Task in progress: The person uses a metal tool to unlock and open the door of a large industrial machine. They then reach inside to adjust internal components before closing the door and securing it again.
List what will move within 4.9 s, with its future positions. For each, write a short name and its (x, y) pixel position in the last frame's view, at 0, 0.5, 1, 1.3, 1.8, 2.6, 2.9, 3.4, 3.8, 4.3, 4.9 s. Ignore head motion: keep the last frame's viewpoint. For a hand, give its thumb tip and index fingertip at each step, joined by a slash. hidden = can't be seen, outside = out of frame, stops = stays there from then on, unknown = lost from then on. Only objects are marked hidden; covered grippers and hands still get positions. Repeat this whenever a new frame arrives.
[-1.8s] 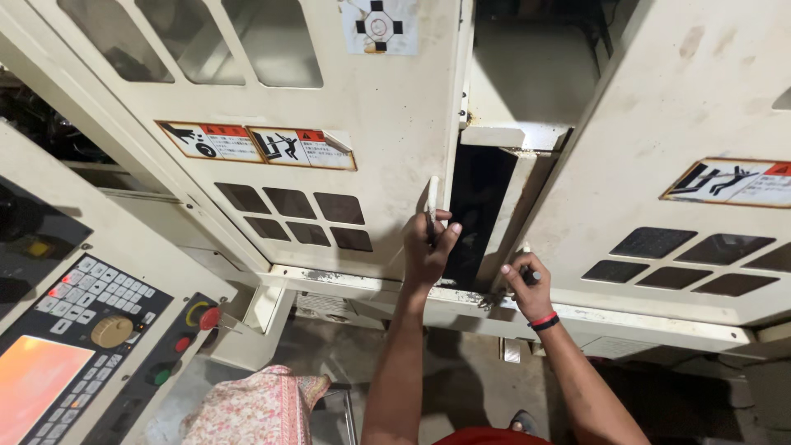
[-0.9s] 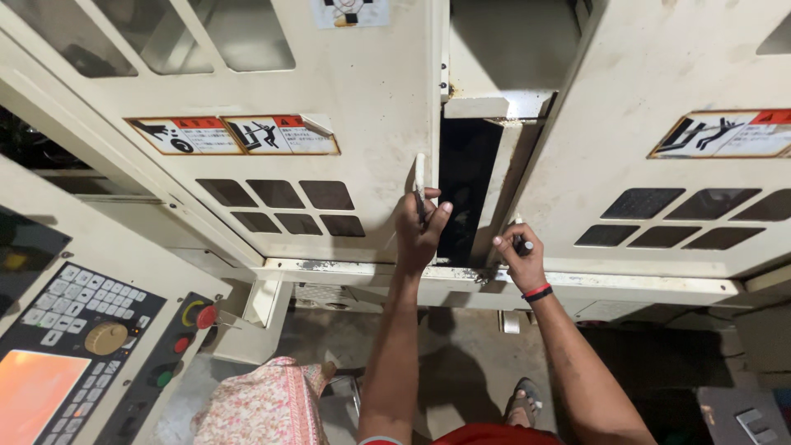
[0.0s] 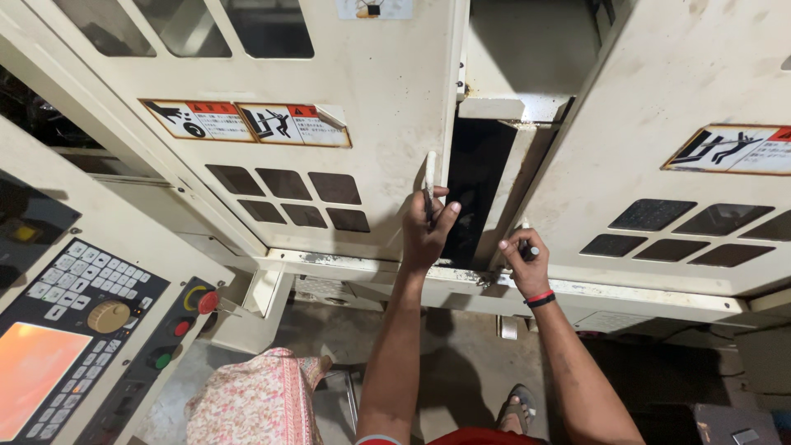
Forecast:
cream sliding door with white handle and peeling warning label: (294, 121) (266, 136) (222, 148) (219, 151) (213, 179) (194, 149) (192, 155) (182, 150) stops
cream sliding door with worn metal handle: (690, 146) (680, 167) (704, 230) (703, 253) (653, 275) hidden hidden hidden hidden hidden hidden
steel rod: (525, 251) (548, 256) (627, 276) (659, 282) (527, 251) (376, 216) (361, 169) (346, 140) (365, 145) (356, 139) (364, 149)
left hand: (454, 204)/(446, 194) (416, 193)/(415, 193) (332, 187)/(327, 186) (299, 181)/(298, 185) (252, 163)/(270, 174) (237, 170)/(238, 177) (224, 170)/(224, 180) (214, 173)/(208, 174) stops
right hand: (502, 243)/(511, 246) (524, 248)/(535, 249) (637, 252)/(625, 250) (691, 252)/(675, 250) (678, 289)/(663, 290) (368, 222)/(365, 217) (360, 153)/(361, 157) (344, 116)/(340, 121) (380, 115)/(369, 125) (372, 120)/(358, 127) (354, 123)/(362, 124)

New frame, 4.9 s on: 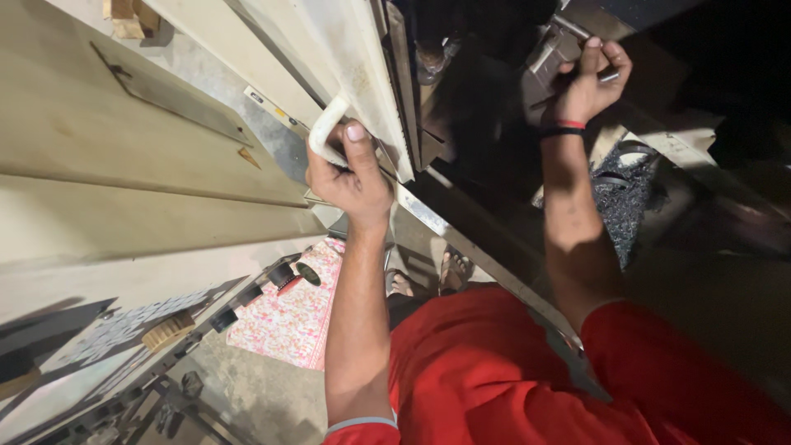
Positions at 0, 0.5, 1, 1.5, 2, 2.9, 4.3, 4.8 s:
cream sliding door with white handle and peeling warning label: (319, 64) (339, 48) (375, 47) (391, 53) (398, 65) (374, 62) hidden hidden
steel rod: (581, 88) (555, 96) (554, 111) (554, 106) (592, 57) hidden hidden hidden
steel rod: (572, 27) (572, 27) (572, 27) (572, 27) (568, 25) hidden outside hidden
left hand: (350, 126)/(347, 121) (357, 127)/(359, 134) (353, 123)/(356, 124) (357, 123)/(348, 118) (361, 124)/(350, 117) (430, 199)/(433, 188) unknown
right hand: (600, 35)/(610, 39) (587, 40)/(589, 32) (563, 54)/(590, 25) (557, 48)/(587, 22) (604, 13)/(604, 17) outside/(573, 441) outside outside

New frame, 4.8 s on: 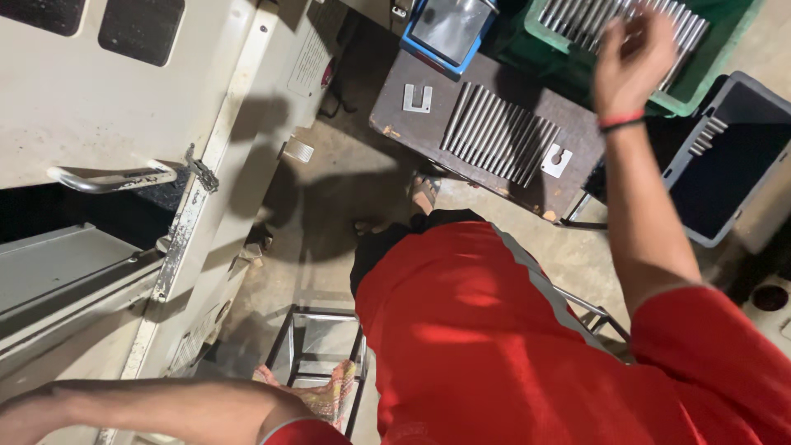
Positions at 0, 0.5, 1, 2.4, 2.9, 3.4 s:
cream sliding door with worn metal handle: (99, 87) (99, 87) (123, 68) (9, 2) stops
steel rod: (456, 116) (454, 105) (447, 104) (439, 151) (378, 128) (298, 138)
right hand: (619, 26)/(631, 11) (446, 118)/(459, 106) (434, 99)/(448, 86) (445, 134)/(449, 132) (385, 118)/(390, 103) (307, 146)/(305, 122)

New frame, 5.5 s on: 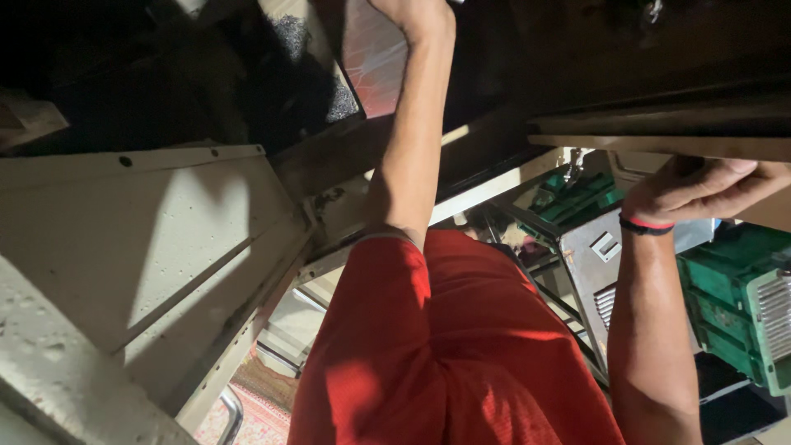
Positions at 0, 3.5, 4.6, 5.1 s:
cream sliding door with worn metal handle: (704, 167) (673, 163) hidden (384, 181)
steel rod: hidden (463, 126) outside outside
right hand: (738, 160)/(733, 147) (709, 133)/(710, 112) (439, 136)/(443, 140) (391, 149)/(393, 140)

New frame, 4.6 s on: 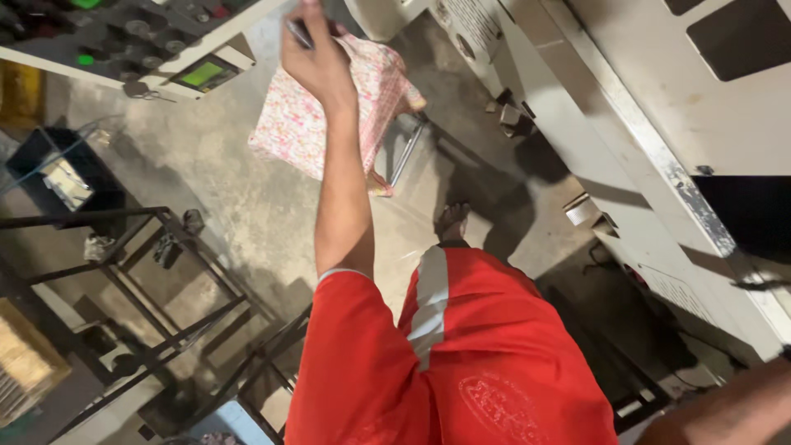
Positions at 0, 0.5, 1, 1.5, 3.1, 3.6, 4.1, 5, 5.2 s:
cream sliding door with white handle and peeling warning label: (704, 80) (704, 80) (704, 80) (704, 80) (704, 80) (704, 80) (704, 80) outside outside
cream sliding door with worn metal handle: hidden outside outside (679, 104) stops
steel rod: (300, 33) (290, 15) (472, 172) (574, 254) hidden hidden hidden hidden hidden
steel rod: hidden hidden hidden hidden outside outside outside (661, 363) (732, 324)
left hand: (314, 7)/(325, 19) outside (488, 173)/(482, 165) (580, 260)/(591, 245) unknown
right hand: outside outside outside (653, 274)/(702, 258) unknown

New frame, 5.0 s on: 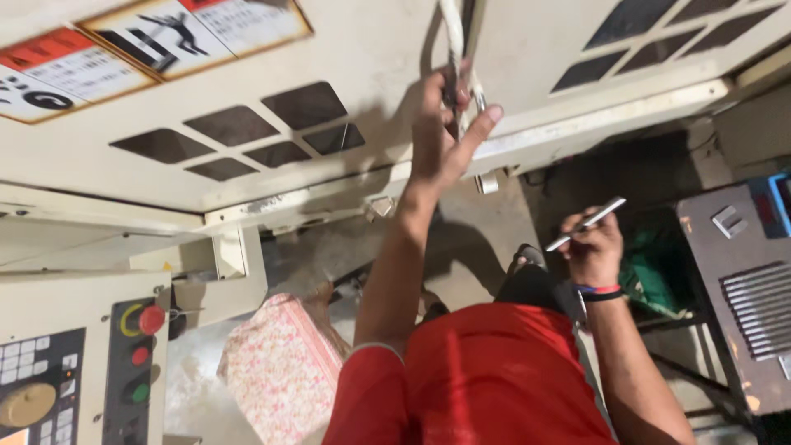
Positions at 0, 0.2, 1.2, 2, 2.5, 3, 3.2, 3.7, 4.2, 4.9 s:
cream sliding door with white handle and peeling warning label: (241, 74) (238, 62) (218, 32) (219, 20) (212, 14) (213, 15) (217, 25) stops
cream sliding door with worn metal handle: (606, 43) (606, 43) outside outside outside outside outside outside outside outside
steel rod: (586, 224) (546, 179) (495, 103) (502, 94) (495, 98) (493, 96) (494, 98) (495, 96) (490, 100) hidden
left hand: (495, 113)/(463, 68) (498, 105)/(468, 65) (482, 72)/(468, 56) (483, 72)/(467, 49) (481, 74)/(465, 51) (479, 72)/(463, 49) (480, 74)/(463, 50) (481, 74)/(462, 47) (479, 58)/(458, 46) (494, 47)/(439, 60)
right hand: (583, 233)/(590, 217) (544, 157)/(542, 173) (487, 85)/(463, 91) (485, 86)/(468, 86) (482, 90)/(466, 93) (481, 85)/(463, 90) (481, 88)/(464, 93) (481, 88)/(463, 89) (467, 92)/(457, 83) (464, 92)/(465, 76)

